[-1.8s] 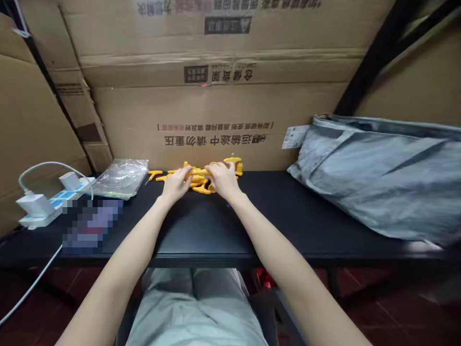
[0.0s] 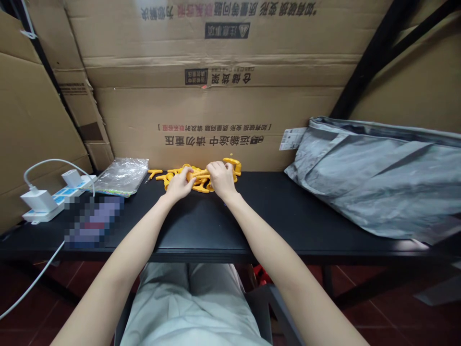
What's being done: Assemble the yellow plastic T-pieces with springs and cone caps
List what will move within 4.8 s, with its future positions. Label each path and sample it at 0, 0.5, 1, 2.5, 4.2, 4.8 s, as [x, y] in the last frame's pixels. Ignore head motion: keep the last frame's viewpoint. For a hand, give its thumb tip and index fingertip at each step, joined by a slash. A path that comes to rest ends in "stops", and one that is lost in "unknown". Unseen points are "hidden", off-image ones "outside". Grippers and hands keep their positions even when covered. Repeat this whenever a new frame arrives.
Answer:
yellow plastic T-piece: [197, 174] [195, 175] [196, 173] hidden [155, 168] [154, 171]
yellow cone cap: hidden hidden hidden hidden [255, 156] [249, 170]
right hand: [211, 171]/[205, 172] [204, 177]/[200, 173] [207, 176]/[203, 171] [201, 179]/[197, 174] [248, 153]/[250, 154] [246, 175]/[249, 174]

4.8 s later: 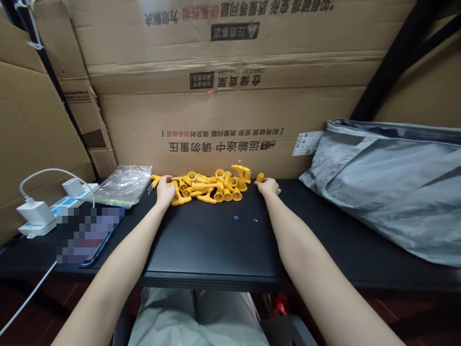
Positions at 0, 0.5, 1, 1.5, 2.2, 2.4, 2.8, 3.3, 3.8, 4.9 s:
yellow plastic T-piece: [241, 169] [241, 169] [240, 169] [228, 174] [202, 181] [200, 181] [201, 180] [200, 181] [200, 184] [199, 185]
left hand: [171, 184]/[173, 177] [171, 185]/[174, 179] [171, 184]/[175, 178] [174, 182]/[179, 176] [191, 187]/[196, 174] [193, 188]/[194, 176] [191, 190]/[192, 178] [192, 193]/[193, 182] [190, 192]/[190, 181] [193, 194]/[192, 185]
right hand: [256, 182]/[259, 181] [256, 180]/[258, 181] [245, 174]/[242, 175] [237, 183]/[238, 179] [211, 185]/[207, 182] [208, 186]/[204, 182] [209, 189]/[205, 186] [211, 186]/[206, 187] [208, 189]/[202, 183] [210, 190]/[206, 187]

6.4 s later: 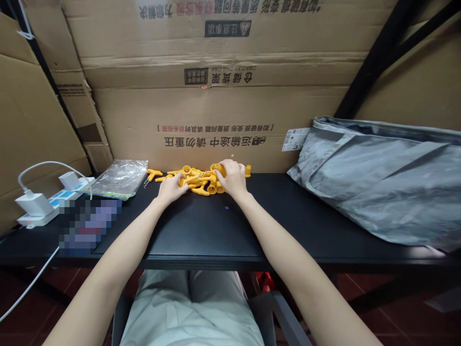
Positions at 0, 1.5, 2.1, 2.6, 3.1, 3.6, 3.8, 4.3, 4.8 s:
yellow plastic T-piece: [189, 180] [160, 165] [152, 166] [156, 171] [156, 172] [155, 172] [155, 172] hidden hidden
yellow cone cap: [219, 169] [245, 176] stops
left hand: [185, 184]/[184, 179] [164, 174]/[166, 162] [151, 176]/[155, 171] [158, 181]/[159, 175] stops
right hand: [218, 169]/[217, 166] [241, 183]/[239, 179] [239, 182]/[238, 177] [239, 182]/[238, 178] [232, 174]/[229, 172] [224, 178]/[222, 175] [223, 176]/[222, 176] [222, 174]/[221, 176] [221, 170]/[220, 173]

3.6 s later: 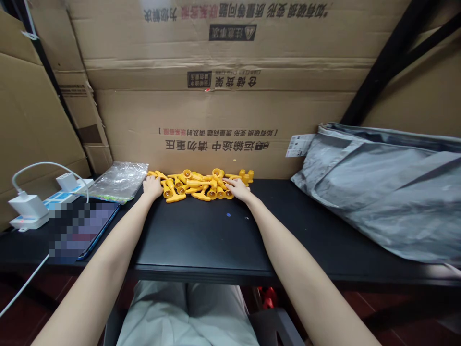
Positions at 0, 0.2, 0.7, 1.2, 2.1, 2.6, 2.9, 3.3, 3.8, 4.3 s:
yellow plastic T-piece: hidden hidden [230, 177] [227, 175] [209, 164] [193, 177] stops
right hand: [226, 183]/[223, 180] [224, 182]/[223, 181] [224, 179]/[222, 180] [222, 174]/[221, 178] [216, 173]/[214, 167] [203, 183]/[195, 177] [201, 184]/[194, 176] [205, 183]/[198, 178] stops

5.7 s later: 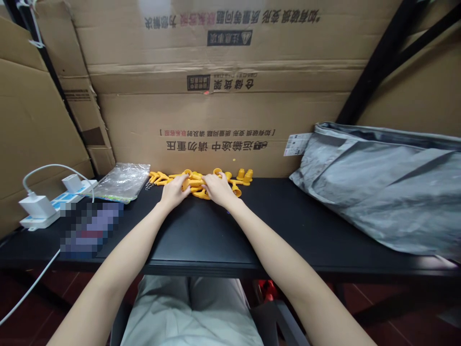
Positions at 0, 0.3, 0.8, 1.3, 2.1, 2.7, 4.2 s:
yellow plastic T-piece: [195, 179] [189, 178] [180, 178] [165, 174] [150, 166] [157, 174] hidden
left hand: [188, 186]/[189, 176] [187, 185]/[187, 176] [181, 183]/[180, 178] [170, 180]/[173, 176] [155, 176]/[155, 167] [159, 181]/[162, 177] [171, 173]/[173, 172]
right hand: [204, 184]/[201, 182] [213, 178]/[207, 174] [259, 179]/[261, 178] [260, 187]/[256, 186] [253, 189]/[252, 184] [252, 189]/[252, 184] [256, 175]/[254, 173]

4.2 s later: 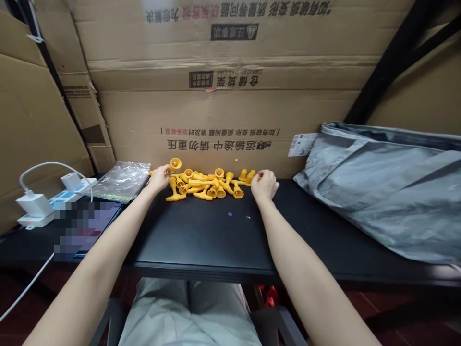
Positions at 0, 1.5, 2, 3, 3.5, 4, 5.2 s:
yellow plastic T-piece: [171, 166] [190, 178] [190, 179] [192, 182] [192, 182] [192, 181] [161, 169]
left hand: [171, 172]/[173, 171] [181, 183]/[180, 179] [181, 183]/[179, 176] [183, 188]/[185, 178] [184, 188]/[185, 179] [184, 188]/[185, 179] [168, 178]/[168, 170]
right hand: [259, 176]/[257, 173] [201, 184]/[198, 176] [203, 184]/[200, 177] [200, 186]/[197, 182] [200, 186]/[196, 181] [201, 186]/[196, 181] [252, 183]/[258, 181]

